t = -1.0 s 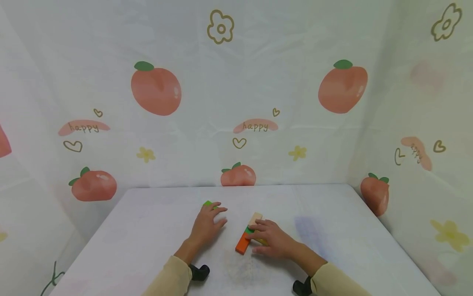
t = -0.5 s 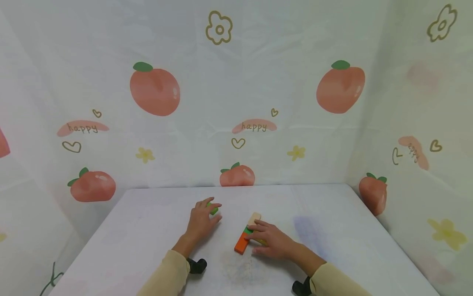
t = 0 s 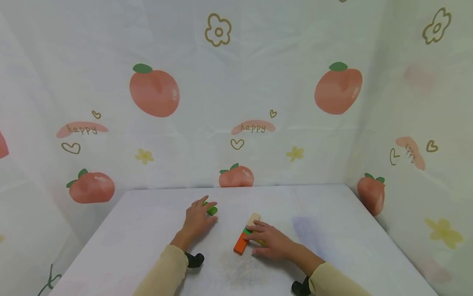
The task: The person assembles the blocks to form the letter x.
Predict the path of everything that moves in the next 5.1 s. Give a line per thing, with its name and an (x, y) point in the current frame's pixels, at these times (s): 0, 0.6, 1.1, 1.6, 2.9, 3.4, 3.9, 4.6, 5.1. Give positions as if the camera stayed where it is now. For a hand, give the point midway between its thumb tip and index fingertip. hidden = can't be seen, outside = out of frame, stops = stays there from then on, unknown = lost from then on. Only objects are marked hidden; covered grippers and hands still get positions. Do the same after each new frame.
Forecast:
light green rectangular block: (209, 209) (209, 209) (209, 208) (210, 209) (211, 210) (216, 212) (219, 216) (223, 221) (227, 224)
left hand: (214, 212) (211, 213) (210, 213) (212, 213) (212, 214) (216, 215) (220, 219) (224, 225) (228, 228)

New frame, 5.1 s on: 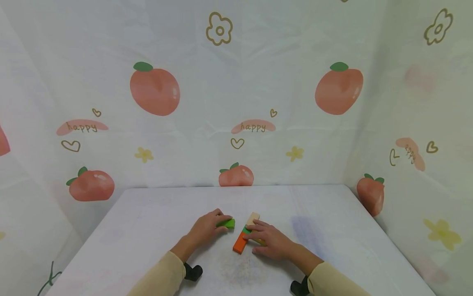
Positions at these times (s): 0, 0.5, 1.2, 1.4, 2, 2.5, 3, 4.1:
light green rectangular block: (226, 223) (230, 225) (233, 227) stops
left hand: (227, 227) (231, 230) (235, 231) (235, 231) (237, 230) (237, 229) (236, 229) (211, 216)

